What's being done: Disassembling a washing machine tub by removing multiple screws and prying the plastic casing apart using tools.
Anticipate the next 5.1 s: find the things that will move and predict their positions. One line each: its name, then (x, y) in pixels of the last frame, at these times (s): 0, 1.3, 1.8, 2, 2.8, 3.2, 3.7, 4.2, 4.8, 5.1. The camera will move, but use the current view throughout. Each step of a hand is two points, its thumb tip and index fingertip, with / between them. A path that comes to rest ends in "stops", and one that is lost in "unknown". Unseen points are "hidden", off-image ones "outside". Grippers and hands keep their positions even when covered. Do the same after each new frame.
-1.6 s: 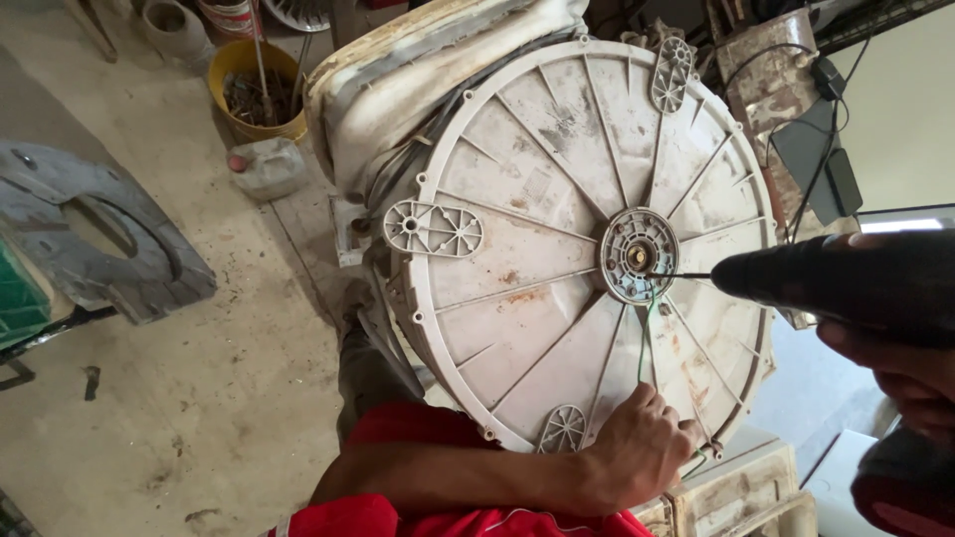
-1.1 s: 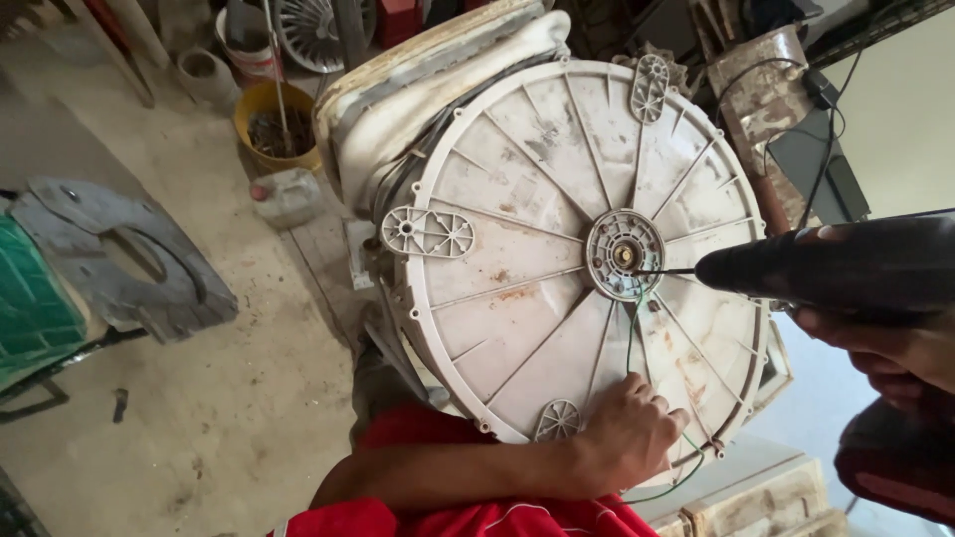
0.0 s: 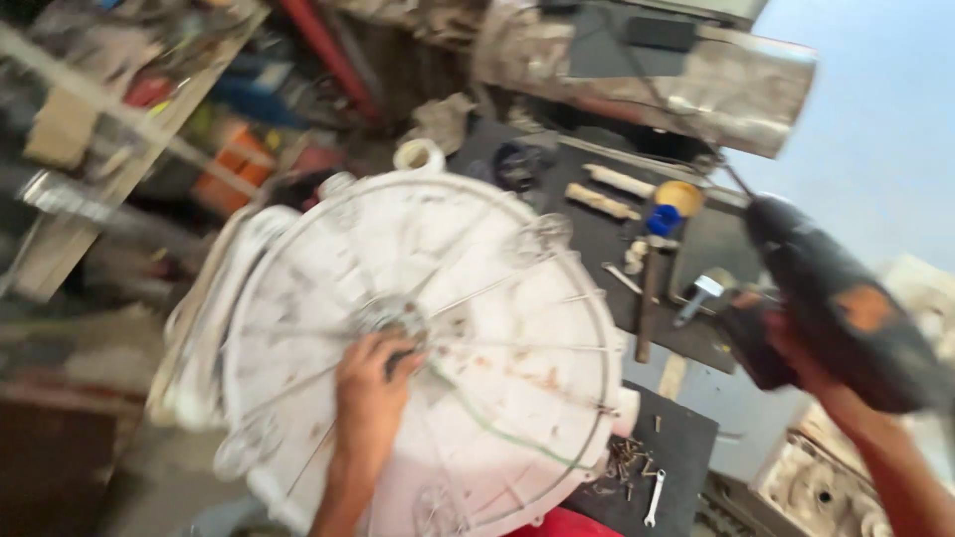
black cordless drill: (836, 306) (572, 219) (578, 218) (565, 221) stops
green wire: (485, 422) (296, 499) outside outside hidden hidden hidden hidden hidden hidden
thin metal pin: hidden hidden hidden hidden hidden hidden hidden hidden (651, 483) (617, 457)
left hand: (423, 363)/(415, 351) (211, 494)/(201, 492) outside outside outside outside (338, 505)/(341, 486) (303, 447)/(306, 433) (403, 348)/(416, 352) (393, 336)/(396, 329)
right hand: (780, 340)/(784, 299) (568, 259)/(564, 242) (605, 288)/(610, 262) (633, 361)/(634, 335) outside outside (602, 473)/(607, 459) (426, 357)/(422, 344) (623, 473)/(631, 458) (595, 448)/(601, 438)

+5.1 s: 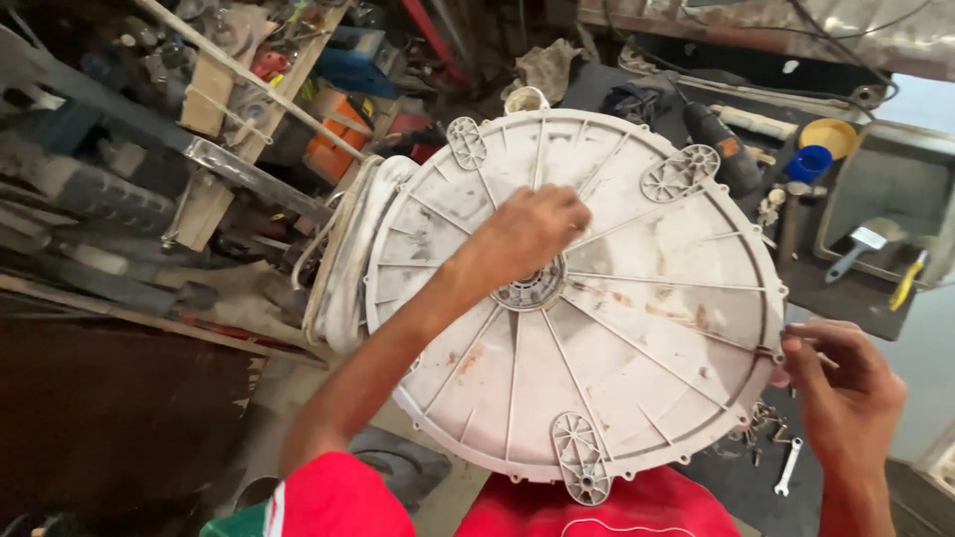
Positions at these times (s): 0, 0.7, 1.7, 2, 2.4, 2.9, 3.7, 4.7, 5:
thin metal pin: (818, 354) (713, 309) (588, 270) (526, 263) hidden hidden hidden hidden (555, 246)
left hand: (570, 237)/(574, 229) (519, 279)/(521, 270) (533, 277)/(528, 274) (531, 276)/(526, 273) (509, 271)/(515, 266) (487, 261)/(495, 254) (487, 261)/(494, 253) (531, 294)/(529, 289) (533, 293)/(532, 286)
right hand: (788, 346)/(794, 337) (718, 318)/(725, 310) (600, 279)/(601, 272) (535, 262)/(538, 255) (527, 277)/(532, 270) (533, 286)/(542, 275) (539, 285)/(545, 275) (558, 254)/(565, 235) (566, 255)/(571, 237)

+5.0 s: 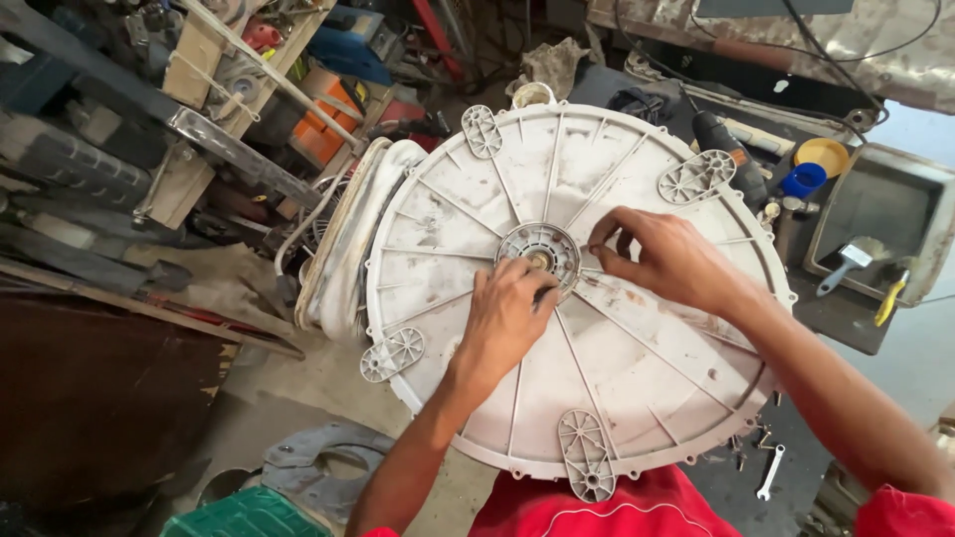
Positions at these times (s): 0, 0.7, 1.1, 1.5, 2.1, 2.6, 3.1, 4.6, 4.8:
thin metal pin: (588, 249) (679, 320) (688, 322) (701, 319) (720, 293) (725, 284) (725, 284) (720, 281) (702, 286)
left hand: (559, 295)/(557, 288) (508, 276)/(509, 266) (553, 291)/(558, 285) (536, 272)/(553, 271) (535, 288)/(556, 281) (561, 275)/(566, 266) (554, 266)/(557, 259) (542, 278)/(567, 264) (548, 277)/(565, 265)
right hand: (600, 259)/(605, 242) (701, 355)/(701, 334) (711, 344)/(715, 330) (715, 332)/(720, 318) (735, 304)/(741, 292) (739, 297)/(747, 284) (737, 295)/(743, 282) (736, 295)/(741, 277) (720, 298)/(725, 278)

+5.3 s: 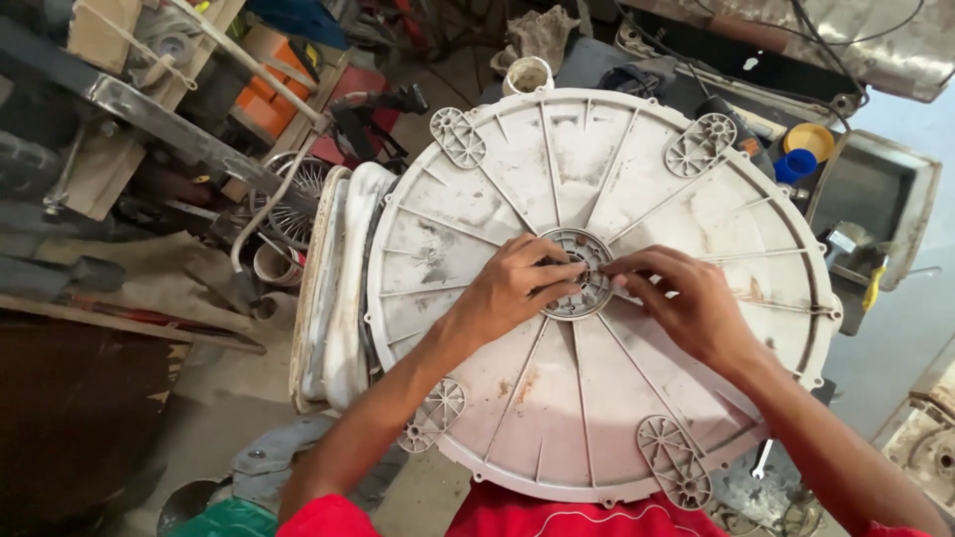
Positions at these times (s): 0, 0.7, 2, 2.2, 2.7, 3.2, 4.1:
left hand: (577, 287)/(585, 271) (545, 249)/(553, 240) (519, 236)/(528, 229) (520, 236)/(529, 229) (519, 234)/(529, 226) (520, 233)/(530, 224) (593, 267)/(587, 256)
right hand: (622, 272)/(614, 267) (601, 286)/(588, 277) (594, 288)/(594, 275) (595, 290)/(594, 278) (597, 295)/(599, 276) (598, 296)/(599, 284) (787, 338)/(787, 325)

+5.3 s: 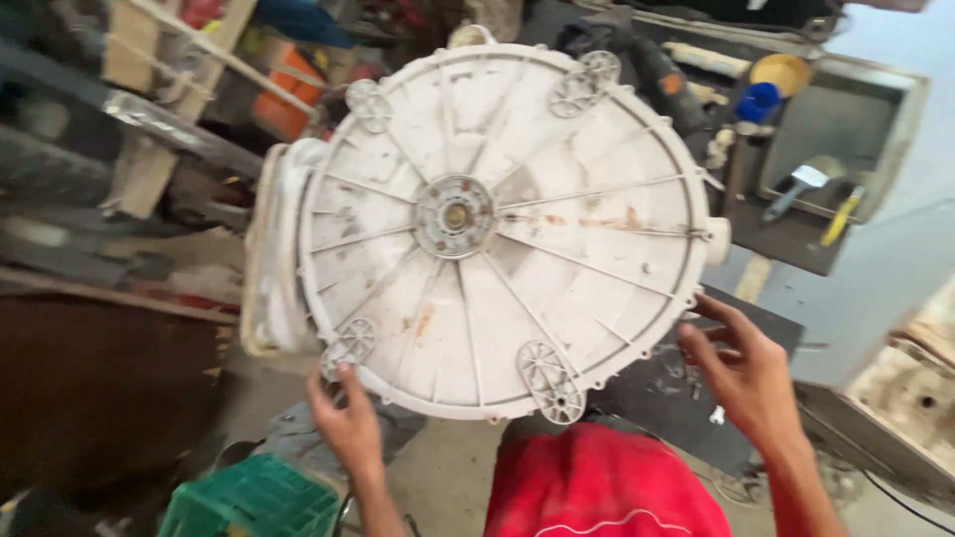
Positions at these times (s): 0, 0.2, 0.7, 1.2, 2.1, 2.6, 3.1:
left hand: (349, 371)/(329, 364) (350, 373)/(335, 371) (358, 356)/(337, 374) (344, 349)/(334, 356) (315, 322)/(311, 315) (371, 125)/(348, 103) (404, 85)/(387, 99)
right hand: (688, 337)/(698, 301) (702, 321)/(703, 313) (677, 303)/(725, 345) (695, 286)/(720, 322) (707, 270)/(754, 253) (700, 248)/(724, 247) (704, 251)/(716, 247)

